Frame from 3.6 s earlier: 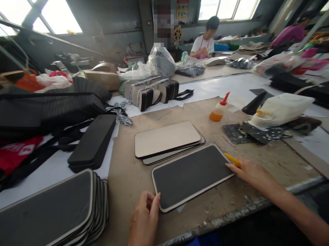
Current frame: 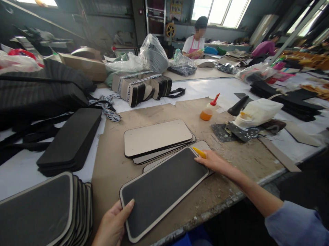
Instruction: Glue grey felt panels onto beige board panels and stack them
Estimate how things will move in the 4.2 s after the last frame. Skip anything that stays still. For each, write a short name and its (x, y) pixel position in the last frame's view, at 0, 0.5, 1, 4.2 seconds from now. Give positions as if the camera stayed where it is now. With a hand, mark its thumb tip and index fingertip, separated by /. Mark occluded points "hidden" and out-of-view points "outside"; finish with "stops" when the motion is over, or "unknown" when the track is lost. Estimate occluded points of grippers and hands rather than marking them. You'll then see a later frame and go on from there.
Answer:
yellow-handled glue brush: (200, 153) (166, 157) (96, 164) (227, 155)
beige board faced with grey felt: (164, 191) (175, 182) outside outside
left hand: (138, 201)/(137, 194) (125, 210)/(133, 196) unknown

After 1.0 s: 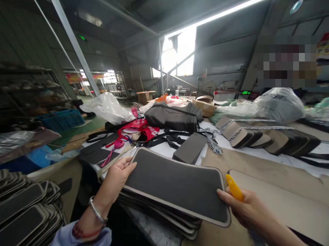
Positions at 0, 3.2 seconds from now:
beige board faced with grey felt: (176, 184) (169, 181)
left hand: (141, 162)/(139, 156) outside

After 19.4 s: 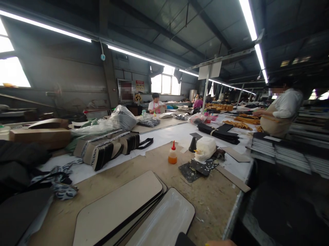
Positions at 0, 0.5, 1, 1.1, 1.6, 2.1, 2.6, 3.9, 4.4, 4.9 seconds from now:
yellow-handled glue brush: hidden hidden (190, 197) (187, 198) (188, 197) (190, 194) (185, 197) hidden hidden (184, 184)
dark grey felt panel: hidden hidden outside outside outside (159, 243) outside hidden hidden outside
beige board panel: (166, 222) (166, 222) (166, 222) (166, 222) (166, 222) (166, 222) outside hidden hidden hidden
beige board panel: hidden hidden hidden hidden hidden hidden hidden hidden outside (143, 218)

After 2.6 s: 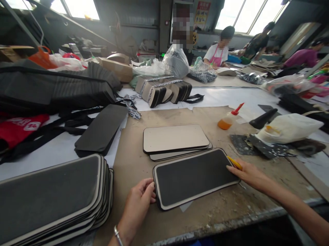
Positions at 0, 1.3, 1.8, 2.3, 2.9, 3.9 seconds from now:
yellow-handled glue brush: (235, 163) hidden hidden (273, 156) (231, 178) (225, 178)
dark grey felt panel: (195, 177) hidden hidden (194, 176) (178, 188) (182, 184)
beige board panel: (195, 178) hidden hidden (154, 227) (190, 188) (183, 178)
beige board panel: hidden hidden (197, 183) (204, 159) stops
left hand: (156, 183)/(157, 181) (224, 205)/(219, 202) (202, 176)/(193, 164) (126, 181)/(146, 177) (150, 191)/(149, 186) (149, 184)/(151, 183)

